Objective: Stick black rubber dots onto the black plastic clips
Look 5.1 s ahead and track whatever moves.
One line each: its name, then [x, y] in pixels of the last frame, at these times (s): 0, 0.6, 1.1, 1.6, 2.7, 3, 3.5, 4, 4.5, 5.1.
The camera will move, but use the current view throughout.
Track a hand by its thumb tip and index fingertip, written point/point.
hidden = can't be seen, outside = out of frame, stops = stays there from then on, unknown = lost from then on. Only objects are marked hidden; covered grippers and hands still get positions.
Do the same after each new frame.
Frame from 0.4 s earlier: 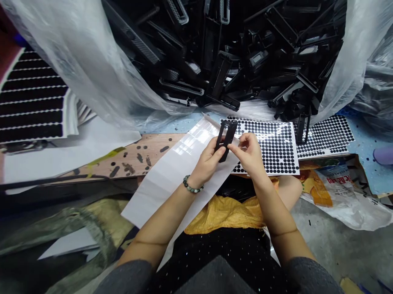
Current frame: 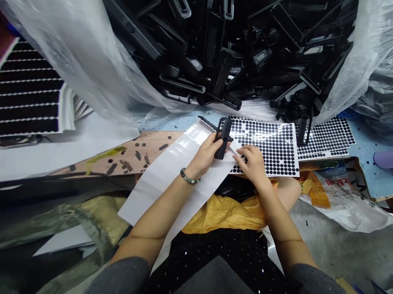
black plastic clip: [223, 137] [219, 143] [222, 148] [227, 149] hidden hidden hidden hidden hidden hidden
black plastic clip: hidden hidden hidden hidden [215, 136] [212, 139] [216, 141] [215, 142] [211, 138] [203, 143]
black oval rubber pad: hidden hidden hidden hidden hidden hidden hidden hidden [221, 137] [228, 133]
left hand: [225, 137]/[223, 136] [220, 142]/[222, 138] [223, 148]/[226, 141] [230, 154]/[232, 145] [215, 132]/[216, 131] [212, 137]/[213, 135] [216, 141]/[217, 138] [212, 143]/[213, 138] [213, 135]/[211, 133] [200, 137]/[210, 136]
right hand: [235, 153]/[234, 153] [232, 137]/[235, 141] [231, 139]/[234, 144] [237, 140]/[236, 126] [235, 133]/[240, 134] [235, 132]/[243, 135] [219, 142]/[223, 146] [219, 142]/[231, 134] [225, 139]/[226, 136] [228, 130]/[233, 140]

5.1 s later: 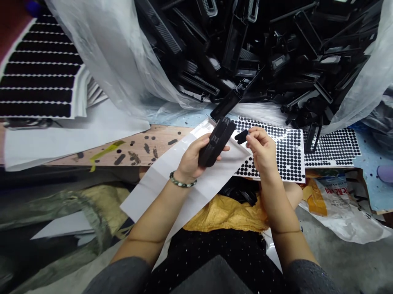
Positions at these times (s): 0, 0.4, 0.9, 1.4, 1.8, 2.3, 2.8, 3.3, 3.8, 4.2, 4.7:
black plastic clip: [217, 143] [222, 145] [229, 152] [231, 154] [237, 169] [246, 198] stops
black plastic clip: [225, 105] [225, 105] [225, 105] [225, 105] [225, 105] [230, 104] [232, 125] [233, 151] [235, 148] [236, 151] [222, 148]
black oval rubber pad: [241, 135] [246, 142] [245, 141] [240, 145] hidden hidden hidden hidden hidden hidden hidden
black oval rubber pad: [243, 140] hidden hidden hidden [235, 143] [248, 145] [258, 141] [248, 145] [245, 146] [243, 148] hidden
left hand: [215, 136]/[223, 137] [221, 139]/[227, 140] [232, 150]/[236, 142] [236, 156]/[237, 142] [230, 151]/[232, 134] [234, 121]/[234, 112] [233, 120]/[235, 121] [234, 150]/[237, 140] [239, 156]/[240, 142] [241, 159]/[240, 146] [222, 148]/[221, 139]
right hand: [242, 132]/[245, 142] [247, 140]/[248, 144] [240, 143]/[243, 148] [243, 143]/[255, 121] [247, 148]/[243, 142] [252, 145]/[250, 147] [262, 137]/[262, 141] [245, 144]/[246, 149] [246, 144]/[246, 148] [242, 149]/[245, 133] [245, 141]/[243, 141]

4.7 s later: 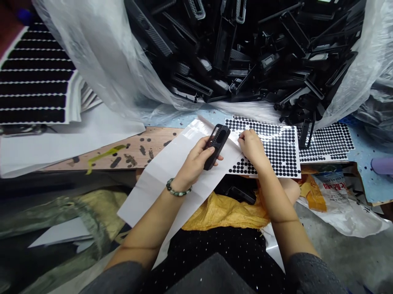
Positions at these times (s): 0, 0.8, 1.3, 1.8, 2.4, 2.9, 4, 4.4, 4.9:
black plastic clip: [216, 146] [221, 139] [224, 141] [241, 157] [243, 191] [243, 191] hidden hidden hidden
black plastic clip: hidden hidden hidden hidden [202, 84] [202, 116] [201, 130] [200, 133] [202, 134]
left hand: [216, 146]/[215, 138] [219, 145]/[220, 136] [218, 146]/[220, 137] [212, 126]/[216, 123] [206, 91]/[207, 87] [196, 91]/[208, 107] [198, 117]/[205, 123] [199, 122]/[202, 128] [203, 141]/[193, 127]
right hand: [240, 139]/[238, 139] [223, 142]/[225, 145] [232, 135]/[234, 129] [235, 157]/[231, 143] [240, 130]/[236, 132] [233, 128]/[235, 128] [218, 146]/[219, 148] [216, 136]/[214, 138] [228, 125]/[232, 132]

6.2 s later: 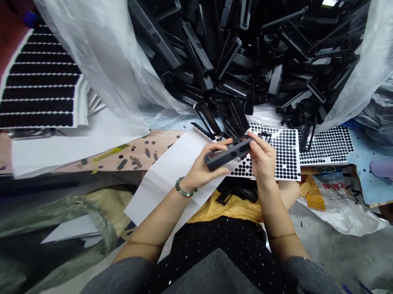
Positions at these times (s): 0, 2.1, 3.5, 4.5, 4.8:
black plastic clip: hidden hidden [214, 141] [188, 136] [182, 132]
white sticker backing sheet: [182, 176] [182, 176] [182, 176] [174, 186] [175, 185]
right hand: [249, 141]/[244, 134] [245, 148]/[251, 155] [223, 146]/[224, 151] [212, 152]/[209, 148] [209, 150]/[205, 151]

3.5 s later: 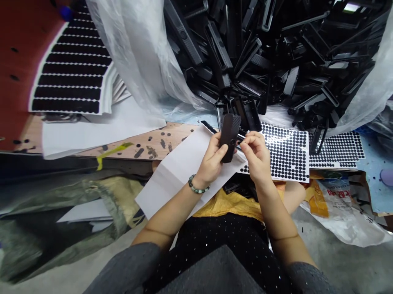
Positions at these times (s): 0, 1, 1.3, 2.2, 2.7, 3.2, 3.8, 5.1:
black plastic clip: [229, 137] [205, 130] [198, 127] [200, 133] [210, 141] [213, 145] [229, 155] [246, 198]
left hand: [226, 143]/[226, 133] [202, 131]/[205, 126] [199, 127]/[196, 124] [207, 140]/[201, 124] [218, 149]/[207, 133] [222, 152]/[208, 138] [212, 157]/[229, 141] [238, 147]/[245, 147]
right hand: [239, 142]/[239, 147] [224, 148]/[221, 144] [221, 147]/[216, 147] [228, 136]/[231, 142] [226, 143]/[230, 146] [230, 141]/[233, 143] [243, 149]/[242, 138] [266, 157]/[258, 156]

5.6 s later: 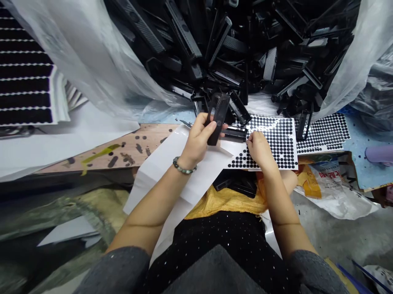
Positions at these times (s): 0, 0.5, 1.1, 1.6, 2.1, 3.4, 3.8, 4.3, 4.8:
black plastic clip: [217, 118] [216, 131] [170, 119] [181, 126] [192, 139] [218, 150] [226, 162] hidden hidden
black plastic clip: [235, 134] [235, 134] [235, 134] [235, 134] [235, 134] [235, 134] [235, 134] [228, 120] [217, 135]
left hand: [218, 124]/[214, 123] [214, 138]/[214, 131] [174, 125]/[172, 122] [183, 125]/[180, 124] [191, 139]/[197, 132] [222, 152]/[220, 145] [223, 147]/[227, 143] [227, 128]/[226, 128] [216, 135]/[218, 133]
right hand: [247, 141]/[248, 142] [218, 135]/[220, 138] [201, 138]/[198, 140] [199, 132]/[199, 134] [200, 127]/[208, 131] [232, 134]/[225, 123] [238, 143]/[232, 137] [249, 145]/[247, 146] [228, 137]/[231, 139]

